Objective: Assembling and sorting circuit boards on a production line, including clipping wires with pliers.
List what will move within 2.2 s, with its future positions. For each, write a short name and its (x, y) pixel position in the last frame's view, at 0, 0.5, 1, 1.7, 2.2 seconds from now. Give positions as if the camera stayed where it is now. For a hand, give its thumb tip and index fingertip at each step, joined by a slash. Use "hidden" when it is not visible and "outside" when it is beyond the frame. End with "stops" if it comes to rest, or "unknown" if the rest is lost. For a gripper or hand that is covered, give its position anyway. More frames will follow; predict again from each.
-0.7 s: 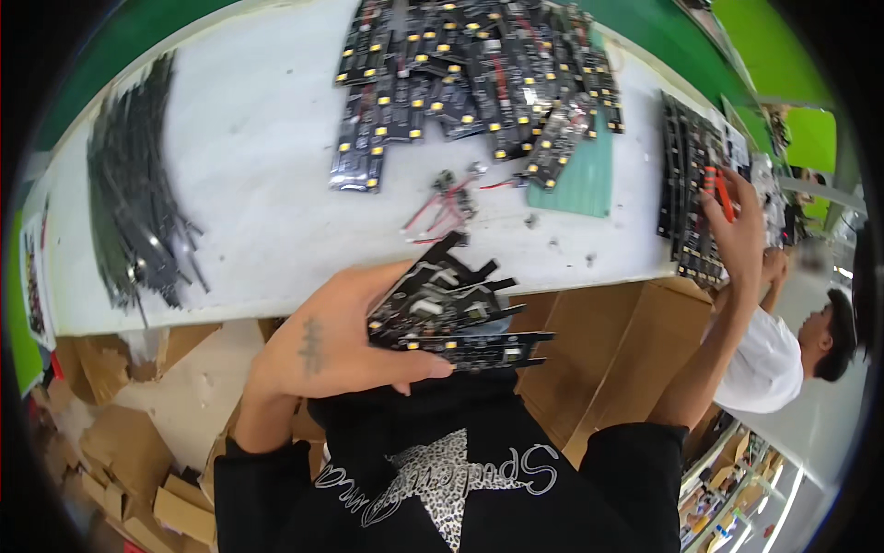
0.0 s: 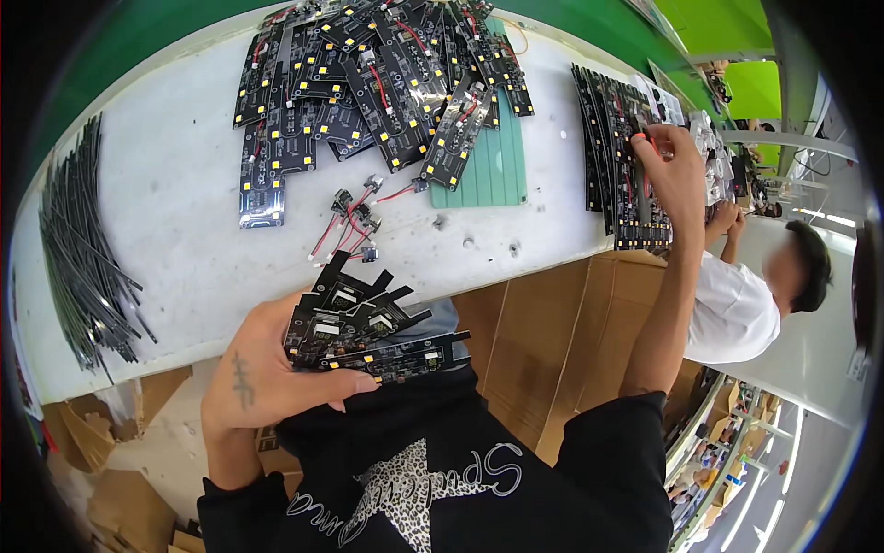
bunch of black circuit boards: (366, 326) (365, 328) (370, 324) (337, 311) (368, 347)
orange-handled pliers: (644, 159) (694, 163) (602, 288) (474, 433) (541, 314)
left hand: (371, 384)/(365, 323) (373, 385)/(369, 321) (375, 380)/(376, 295) (354, 371)/(348, 305) (351, 392)/(360, 329)
right hand: (637, 139)/(652, 133) (716, 137)/(709, 130) (629, 245)/(599, 222) (557, 444)/(450, 416) (536, 319)/(516, 272)

